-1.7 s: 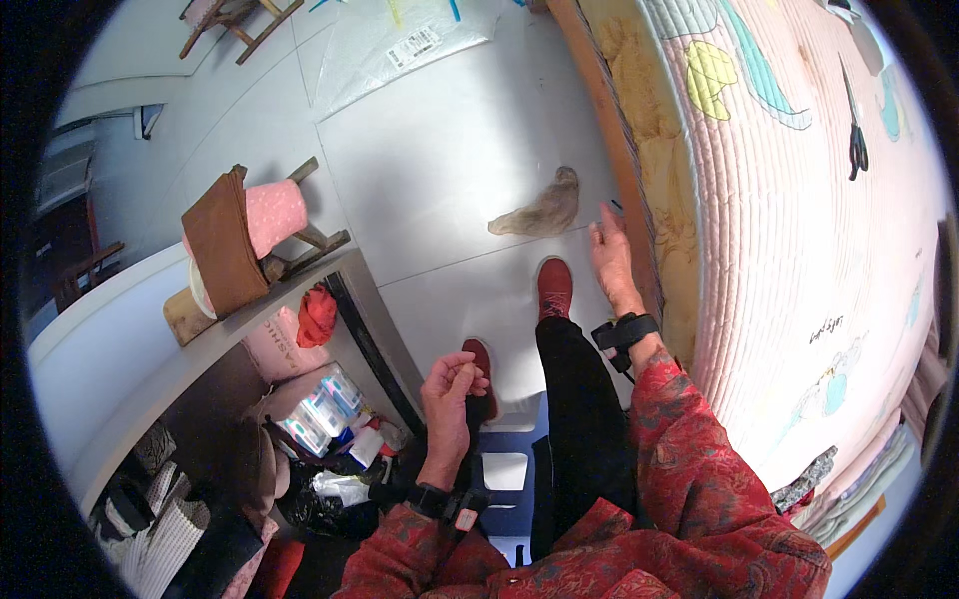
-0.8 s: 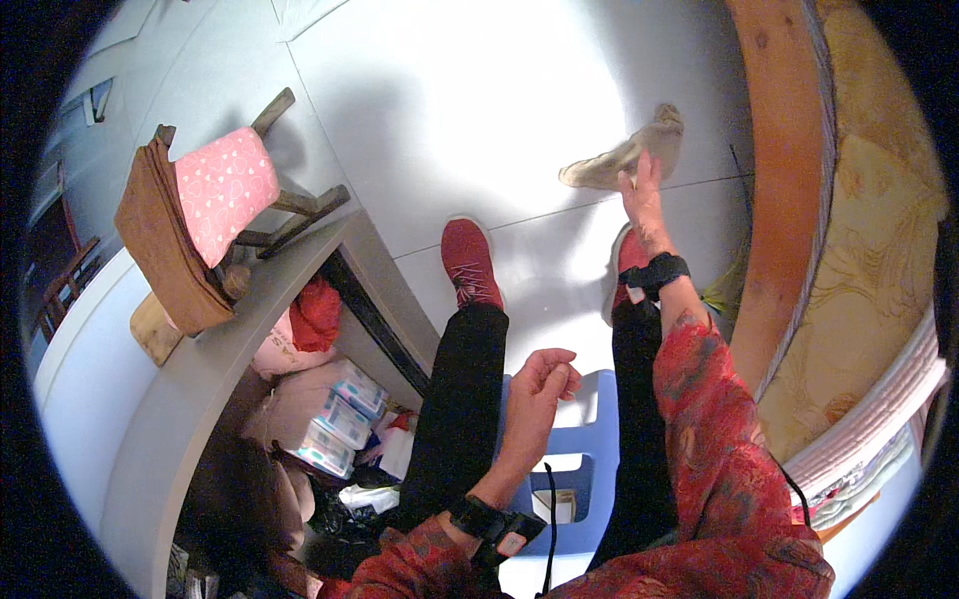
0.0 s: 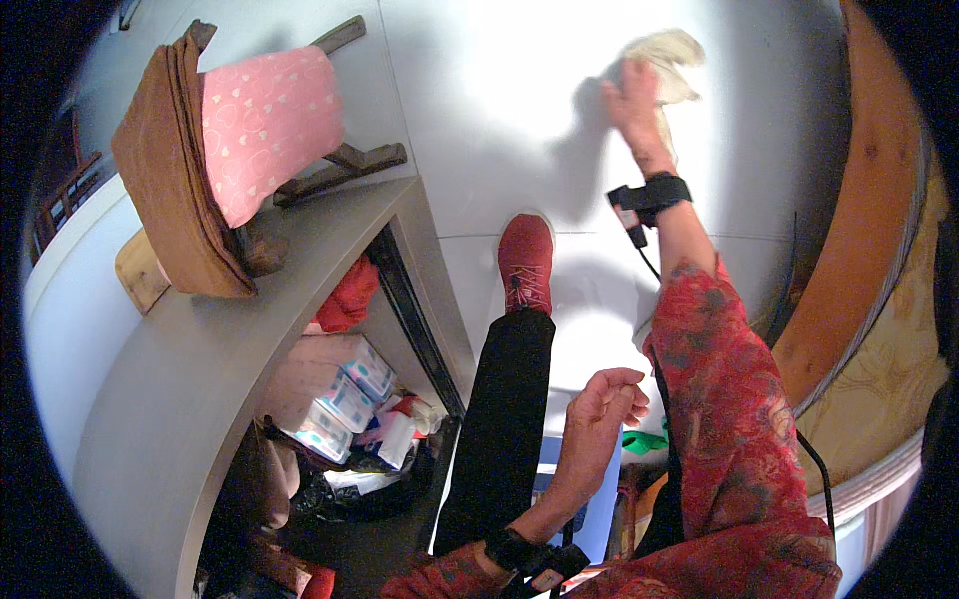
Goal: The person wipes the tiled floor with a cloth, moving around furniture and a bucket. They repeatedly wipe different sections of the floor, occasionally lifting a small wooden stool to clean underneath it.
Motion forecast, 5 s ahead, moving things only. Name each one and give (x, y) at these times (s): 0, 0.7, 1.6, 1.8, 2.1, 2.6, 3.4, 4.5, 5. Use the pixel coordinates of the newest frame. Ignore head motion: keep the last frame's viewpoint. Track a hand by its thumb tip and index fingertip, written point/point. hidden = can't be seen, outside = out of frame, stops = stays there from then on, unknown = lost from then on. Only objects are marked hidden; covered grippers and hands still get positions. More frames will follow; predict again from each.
beige cleaning cloth: (665, 69) (651, 127) (638, 215) (690, 162) (510, 145) (481, 132) (682, 114) (769, 70) (769, 70)
left hand: (632, 388)/(641, 380) (621, 381)/(631, 373) (615, 392)/(624, 380) (615, 394)/(625, 385) (606, 391)/(616, 378) (598, 375)/(609, 367) (612, 360)/(624, 351) (664, 322)/(671, 304) (655, 223)/(658, 227)
right hand: (597, 85)/(625, 60) (644, 173)/(650, 138) (671, 246)/(652, 216) (638, 167)/(665, 140) (484, 205)/(470, 175) (500, 166)/(478, 146) (618, 142)/(643, 103) (769, 106)/(768, 97) (764, 137)/(774, 144)

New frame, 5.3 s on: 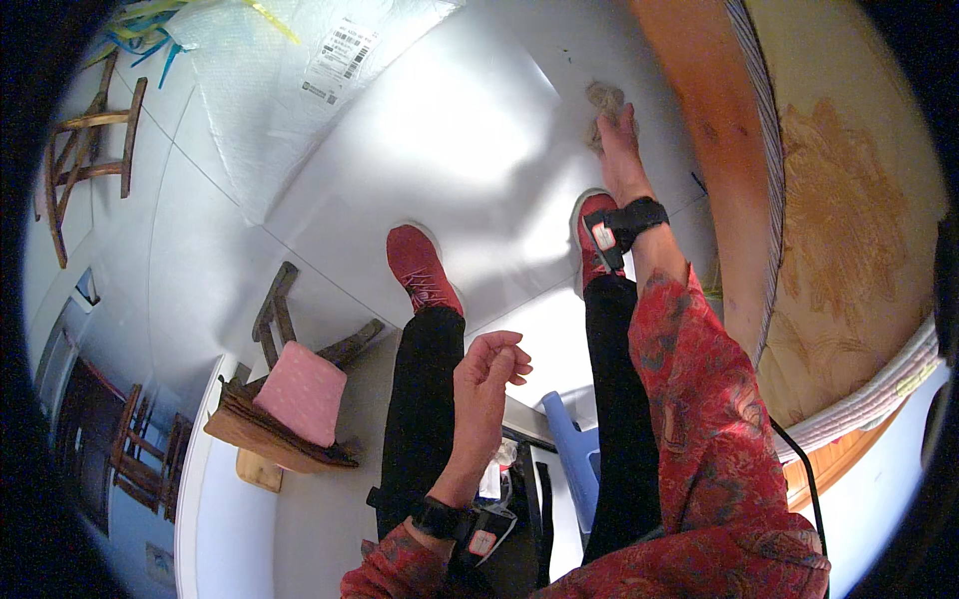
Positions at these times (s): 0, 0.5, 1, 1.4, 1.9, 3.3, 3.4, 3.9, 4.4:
beige cleaning cloth: (605, 111) (551, 53) (549, 50) (504, 67) (583, 87) (582, 21) (529, 35) (638, 116) (493, 180)
right hand: (598, 105)/(623, 103) (523, 87)/(532, 51) (554, 81)/(541, 51) (529, 136)/(497, 108) (539, 124)/(562, 89) (531, 68)/(545, 29) (490, 109)/(492, 66) (609, 137)/(627, 104) (510, 240)/(489, 216)

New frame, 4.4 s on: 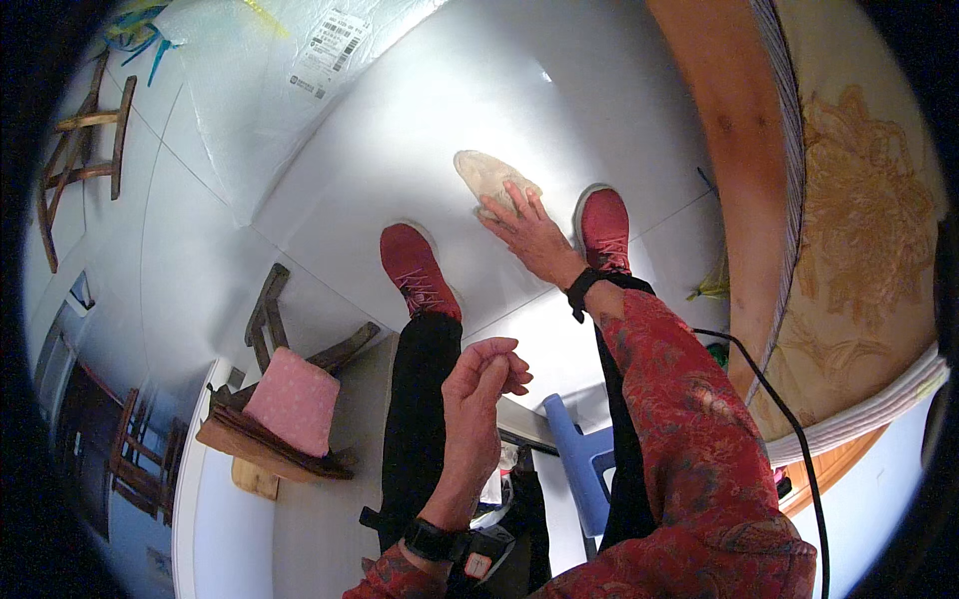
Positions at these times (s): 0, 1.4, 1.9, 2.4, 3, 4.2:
beige cleaning cloth: (491, 177) (536, 132) (505, 175) (446, 178) (461, 219) (500, 329)
left hand: (501, 357)/(516, 347) (497, 360)/(511, 351) (495, 363)/(509, 354) (494, 365)/(509, 356) (494, 368)/(507, 357) (486, 349)/(483, 336)
right hand: (509, 240)/(487, 216) (552, 187)/(539, 155) (520, 227)/(501, 205) (455, 229)/(441, 212) (471, 250)/(475, 248) (510, 341)/(479, 323)

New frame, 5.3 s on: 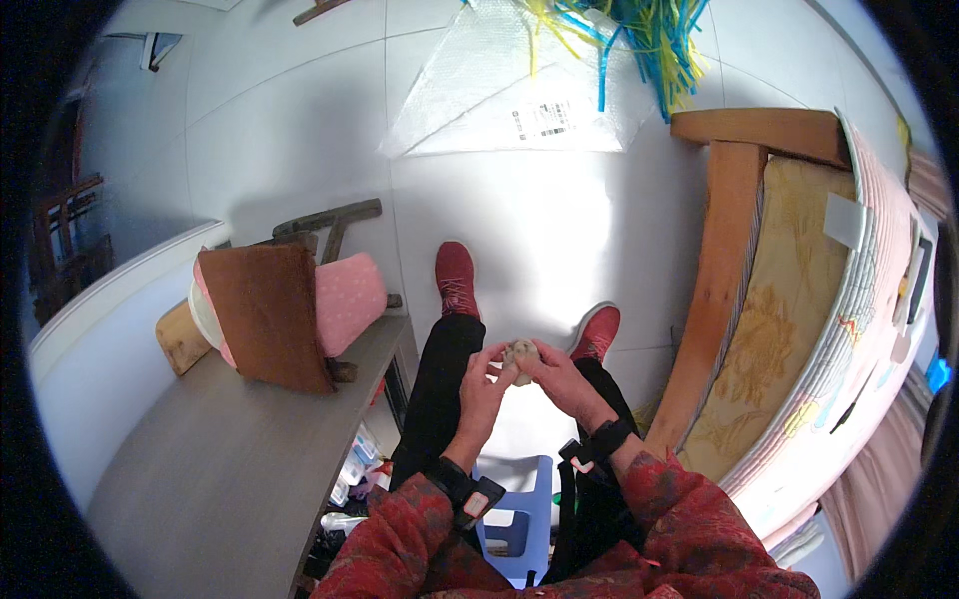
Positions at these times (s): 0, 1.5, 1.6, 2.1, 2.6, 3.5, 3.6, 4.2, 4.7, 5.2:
beige cleaning cloth: (520, 359) (583, 329) (599, 328) (617, 317) (617, 307) (641, 215) (643, 202) (548, 121) (492, 164) (493, 192)
clear bubble wrap bag with shipping label: (517, 93) (517, 93) (517, 93) (527, 106) (532, 71) (559, 67) (615, 79) (629, 100) stops
left hand: (515, 370)/(505, 348) (499, 171)/(504, 177) (502, 168)/(504, 175) (493, 145)/(503, 150) (509, 71)/(511, 63) (493, 31)/(509, 30) (489, 32)/(506, 30) (493, 41)/(509, 42) stops
right hand: (522, 358)/(512, 353) (583, 320)/(568, 315) (598, 322)/(584, 317) (615, 312)/(605, 306) (616, 302)/(604, 296) (633, 217)/(636, 212) (636, 204)/(640, 199) (548, 135)/(550, 121) (500, 173)/(494, 165) (503, 193)/(496, 189)

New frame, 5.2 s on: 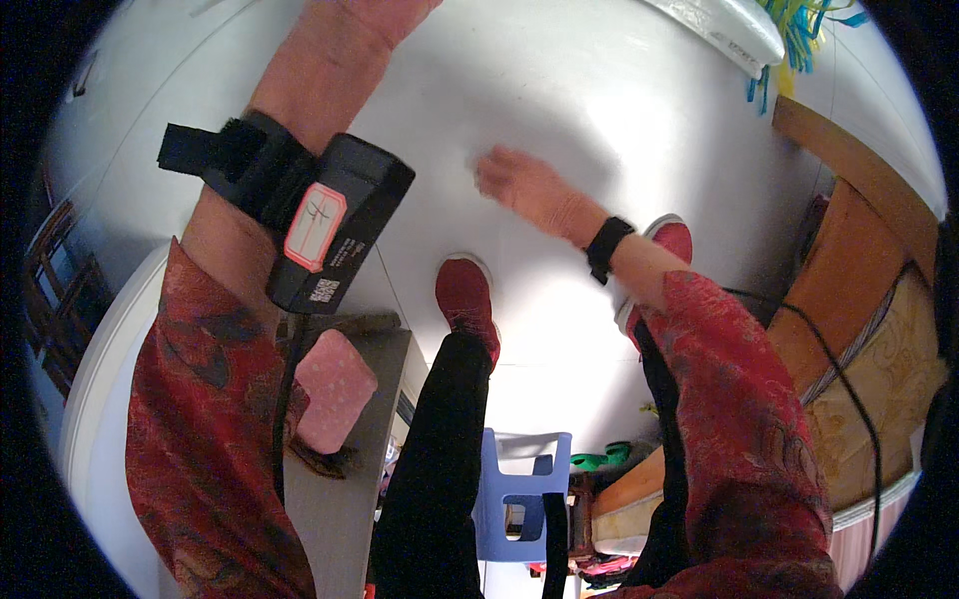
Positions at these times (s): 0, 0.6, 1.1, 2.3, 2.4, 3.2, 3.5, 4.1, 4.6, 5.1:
beige cleaning cloth: (485, 169) (560, 36) (514, 113) outside (439, 49) (411, 44) (433, 102) stops
clear bubble wrap bag with shipping label: (725, 24) (738, 28) (724, 10) outside outside outside outside outside outside outside
right hand: (501, 171)/(490, 162) (571, 74)/(556, 63) (531, 124)/(520, 120) (486, 9)/(476, 2) (480, 43)/(465, 36) (451, 61)/(433, 50) (507, 82)/(473, 48) (516, 36)/(476, 5) (506, 49)/(471, 22) (490, 52)/(456, 28)

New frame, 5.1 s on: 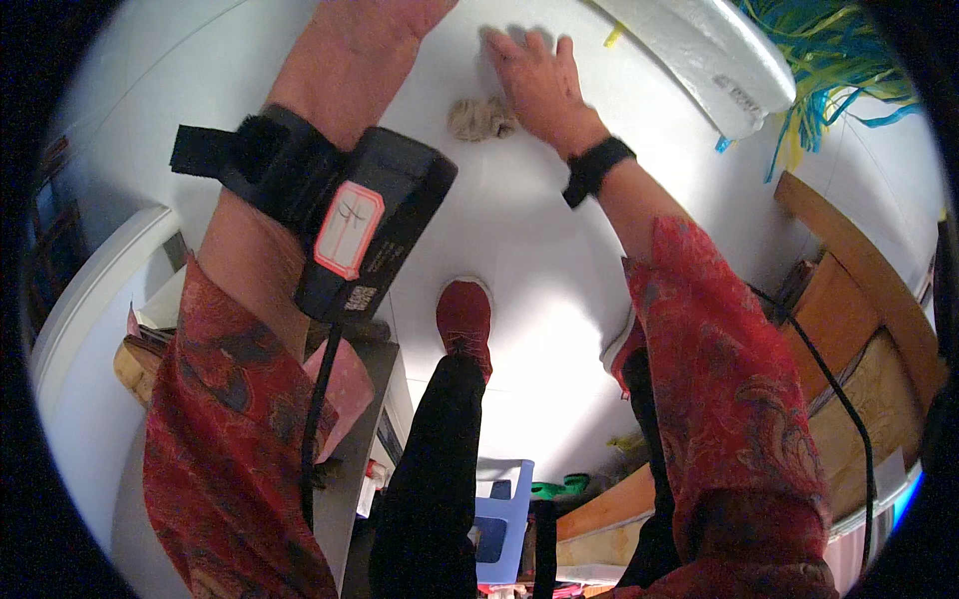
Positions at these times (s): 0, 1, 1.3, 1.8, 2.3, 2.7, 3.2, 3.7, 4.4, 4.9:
beige cleaning cloth: (481, 120) (481, 120) (481, 120) (481, 120) (607, 34) (423, 85) (640, 58) (631, 90) (800, 233) hidden
clear bubble wrap bag with shipping label: (707, 54) (704, 67) (700, 70) (702, 73) (715, 67) (694, 68) (731, 93) outside outside (449, 27)
left hand: outside outside outside outside outside outside outside outside (603, 1)/outside (613, 91)/(615, 87)
right hand: (527, 78)/(499, 47) (567, 114)/(541, 71) (559, 103)/(534, 60) (511, 137)/(494, 99) (607, 45)/(598, 20) (450, 101)/(433, 83) (653, 79)/(644, 41) (591, 127)/(597, 84) (772, 214)/(794, 209) (511, 186)/(516, 126)

